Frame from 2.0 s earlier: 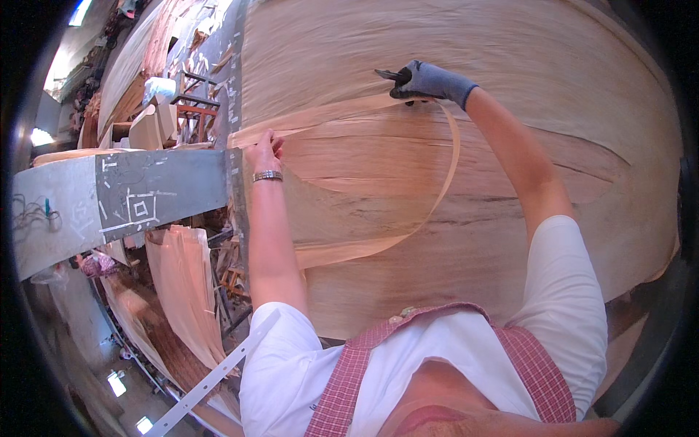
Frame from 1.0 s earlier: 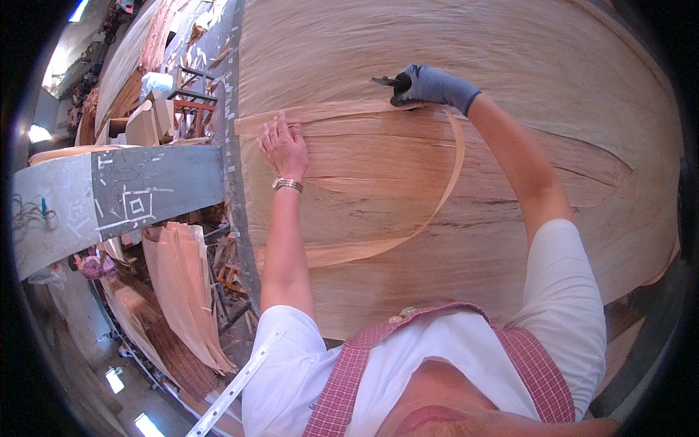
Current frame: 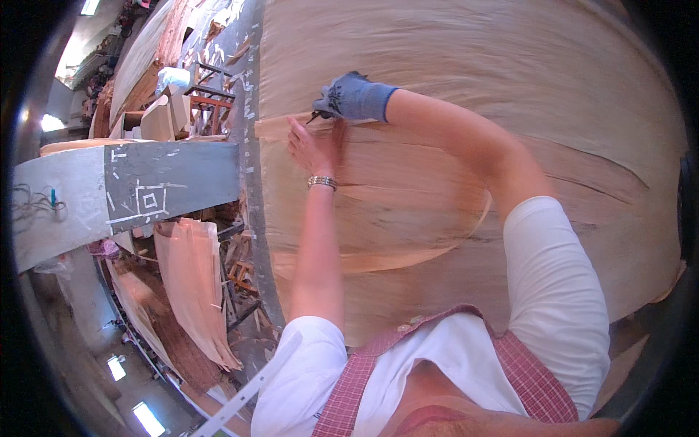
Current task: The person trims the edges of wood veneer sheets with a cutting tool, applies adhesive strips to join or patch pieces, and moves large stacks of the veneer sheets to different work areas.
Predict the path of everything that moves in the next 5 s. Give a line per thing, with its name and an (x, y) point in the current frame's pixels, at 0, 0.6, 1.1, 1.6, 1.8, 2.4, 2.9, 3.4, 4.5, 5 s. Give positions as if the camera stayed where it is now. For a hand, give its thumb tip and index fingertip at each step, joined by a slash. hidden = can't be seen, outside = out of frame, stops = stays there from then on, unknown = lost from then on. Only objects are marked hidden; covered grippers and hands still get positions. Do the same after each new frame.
small dark cutting knife: (320, 110) (314, 120) (357, 105) (419, 126) (414, 116) (367, 102) (366, 98) (364, 99) hidden hidden
long narrow veneer strip: (485, 208) (485, 208) (485, 208) (485, 208) (480, 224) (470, 250) (432, 196) (409, 187) hidden hidden
short veneer offcut: hidden hidden (275, 128) (275, 128) (275, 128) (275, 128) (270, 128) (227, 147) hidden hidden
white perforated tape strip: (246, 393) (246, 393) (246, 393) (246, 393) (246, 393) (246, 393) (246, 393) (246, 393) (246, 393) (100, 376)
left hand: (340, 123)/(289, 117) (343, 123)/(299, 117) (342, 122)/(302, 117) (343, 123)/(301, 117) (342, 124)/(300, 119) (345, 121)/(303, 104) (317, 109)/(306, 100) (234, 141)/(232, 143) (243, 301)/(239, 290) (167, 393)/(205, 392)
right hand: (332, 110)/(326, 107) (323, 118)/(320, 116) (374, 107)/(369, 102) (437, 141)/(431, 126) (421, 126)/(429, 117) (354, 117)/(365, 123) (357, 113)/(369, 115) (356, 113)/(364, 125) unknown

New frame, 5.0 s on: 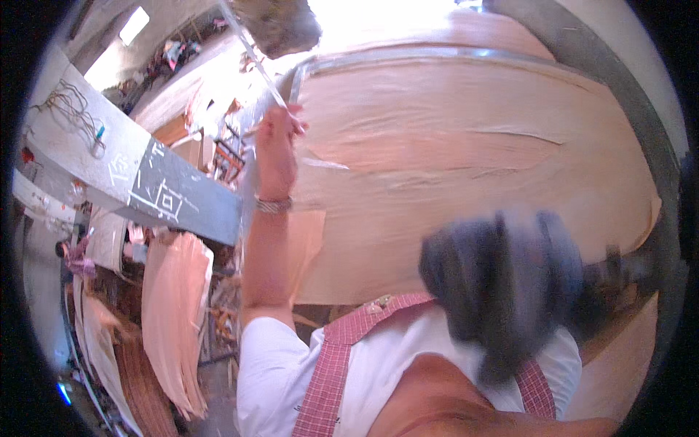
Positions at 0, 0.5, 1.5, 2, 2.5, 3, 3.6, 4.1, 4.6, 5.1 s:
small dark cutting knife: (606, 273) (284, 208) (204, 188) (214, 203) (267, 193) hidden hidden (292, 158) (345, 165) (380, 143)
white perforated tape strip: (262, 71) (328, 187) (237, 253) (244, 232) (305, 184) (312, 199) (264, 99) (319, 156) (348, 174) (345, 193)
tape roll dispenser: (278, 22) outside hidden hidden hidden hidden hidden hidden hidden hidden
left hand: (279, 107)/(293, 125) (309, 206)/(322, 194) (162, 207)/(172, 204) (204, 187)/(206, 189) (295, 141)/(295, 141) (309, 147)/(310, 145) (246, 78)/(245, 78) (312, 127)/(313, 125) (345, 130)/(349, 124) (335, 145)/(344, 136)
right hand: (547, 257)/(465, 249) (241, 35)/(239, 26) (195, 193)/(200, 179) (212, 206)/(213, 202) (266, 194)/(273, 187) (301, 156)/(307, 159) (300, 155)/(304, 156) (289, 154)/(291, 156) (335, 162)/(333, 170) (367, 144)/(370, 148)

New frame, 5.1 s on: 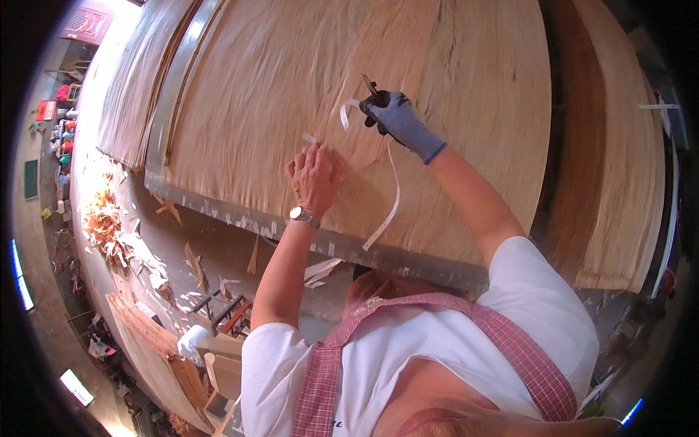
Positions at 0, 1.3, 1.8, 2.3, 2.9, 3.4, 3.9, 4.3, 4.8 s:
small dark cutting knife: (372, 90) (412, 125) (344, 185) (492, 169) (587, 165) (543, 38) outside outside outside
white perforated tape strip: (393, 175) (389, 179) (337, 194) (424, 204) (584, 205) (561, 79) (491, 18) (491, 3) outside
left hand: (336, 163)/(326, 143) (354, 124)/(358, 108) (325, 212)/(328, 187) (325, 207)/(329, 186) (455, 199)/(443, 180) (445, 199)/(427, 183) (465, 15)/(456, 1) (462, 7)/outside outside
right hand: (366, 109)/(370, 108) (404, 143)/(405, 149) (337, 198)/(350, 197) (479, 177)/(468, 176) (584, 178)/(577, 173) (545, 47)/(537, 50) outside outside outside

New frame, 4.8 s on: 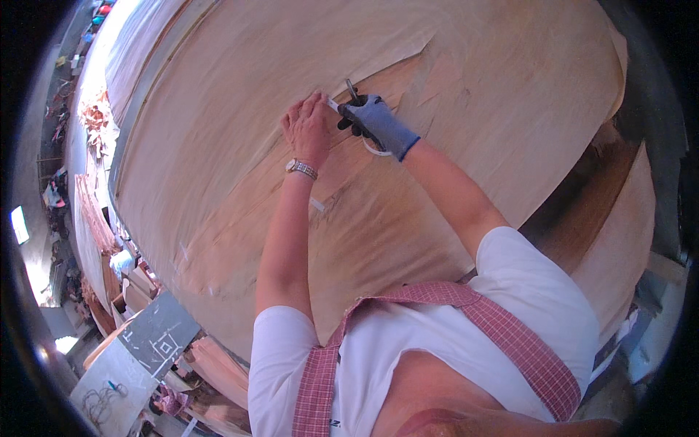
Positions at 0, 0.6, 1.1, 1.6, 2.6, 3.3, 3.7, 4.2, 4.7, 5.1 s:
small dark cutting knife: (354, 95) (424, 64) (445, 65) (427, 95) (408, 160) (347, 146) (333, 146) (265, 133) (291, 126) (413, 322)
white perforated tape strip: (371, 149) (436, 110) (455, 110) (407, 103) (395, 169) (321, 160) (305, 161) (286, 162) (268, 163) (268, 163)
left hand: (319, 117)/(324, 96) (335, 113)/(339, 95) (409, 71)/(415, 54) (363, 81)/(368, 57) (378, 191)/(378, 167) (323, 166)/(316, 152) (332, 178)/(328, 157) (300, 178)/(271, 164) (298, 175)/(272, 159) (255, 298)/(238, 289)
right hand: (340, 106)/(342, 112) (412, 72)/(412, 80) (431, 75)/(433, 83) (418, 106)/(416, 114) (408, 166)/(411, 160) (332, 158)/(337, 161) (343, 152)/(349, 143) (268, 147)/(276, 136) (297, 145)/(307, 125) (402, 318)/(412, 314)

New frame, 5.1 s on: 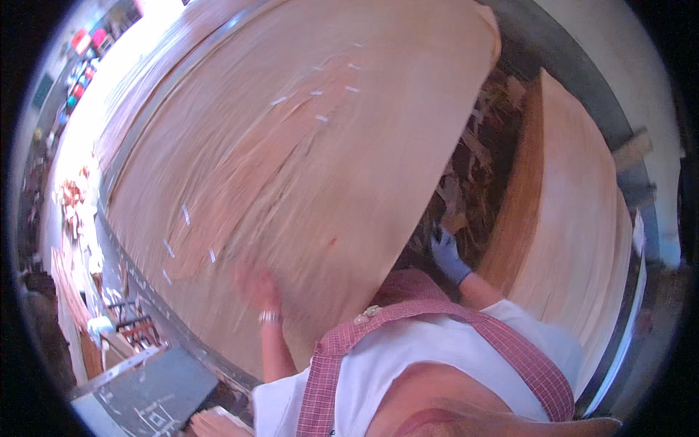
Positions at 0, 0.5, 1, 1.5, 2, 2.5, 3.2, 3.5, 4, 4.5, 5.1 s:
small dark cutting knife: (436, 232) (380, 327) (326, 377) (236, 368) (147, 290) (148, 244) (212, 333) (213, 345) (269, 391) outside (530, 436)
large pale veneer sheet: (284, 164) (284, 164) (284, 164) (284, 164) (284, 164) (284, 164) (301, 180) (307, 195) (319, 229) (420, 296) (519, 302)
pinkish leaf-shaped veneer patch: (257, 162) (257, 162) (257, 162) (257, 162) (257, 162) (257, 162) hidden hidden hidden (395, 263) (536, 290)
long bamboo stick: (175, 87) (175, 87) (175, 87) (175, 87) (175, 87) (190, 167) (222, 293) (228, 325) (276, 366) (399, 420) hidden
left hand: (263, 273)/(242, 263) (255, 319)/(230, 315) (226, 316)/(204, 302) (216, 326)/(197, 306) (116, 221)/(108, 210) (121, 228)/(110, 215) (251, 277)/(254, 268) (296, 322)/(300, 312) (246, 424)/(265, 417) (319, 422)/(323, 416) (388, 367)/(394, 359)
right hand: (424, 234)/(429, 225) (374, 332)/(375, 323) (322, 378)/(318, 374) (227, 367)/(226, 363) (141, 289)/(145, 288) (142, 242)/(145, 239) (201, 329)/(208, 323) (205, 345)/(218, 344) (262, 386)/(261, 381) outside (528, 435)/(527, 431)

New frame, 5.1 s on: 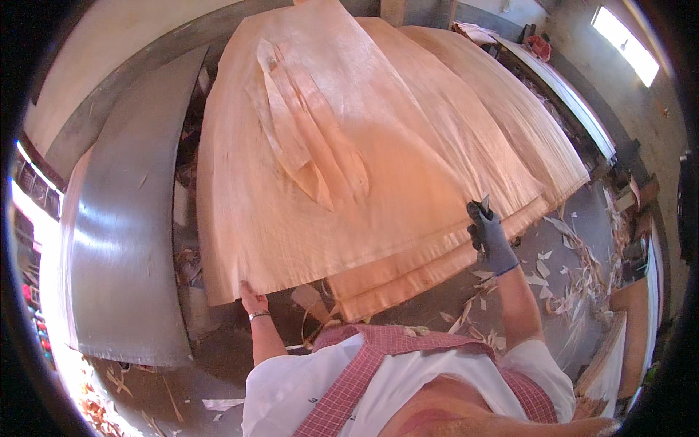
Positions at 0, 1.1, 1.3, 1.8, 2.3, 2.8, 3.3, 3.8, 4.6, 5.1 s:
small dark cutting knife: (485, 208) (530, 182) (526, 181) (518, 191) (519, 198) (521, 202) (523, 195) (520, 202) (518, 207) (530, 227)
large pale veneer sheet: (328, 153) (399, 136) (401, 138) (398, 142) (403, 144) (409, 148) (411, 166) (412, 181) (433, 191) (433, 169)
pinkish leaf-shaped veneer patch: (308, 129) (423, 117) (424, 120) (423, 137) (426, 136) (431, 144) (434, 146) (435, 154) (441, 162) (436, 151)
left hand: (238, 281)/(246, 275) (345, 245)/(346, 241) (348, 254)/(346, 250) (359, 255)/(359, 248) (373, 248)/(374, 244) (373, 251)/(378, 249) (377, 257)/(378, 258) (368, 275)/(370, 282) (354, 282)/(358, 288) (413, 257)/(400, 249)
right hand: (473, 207)/(471, 209) (524, 179)/(521, 178) (521, 181)/(519, 181) (516, 190)/(515, 188) (517, 197)/(518, 194) (517, 201)/(518, 197) (520, 194)/(519, 190) (515, 202)/(516, 194) (513, 208)/(516, 199) (526, 225)/(528, 226)

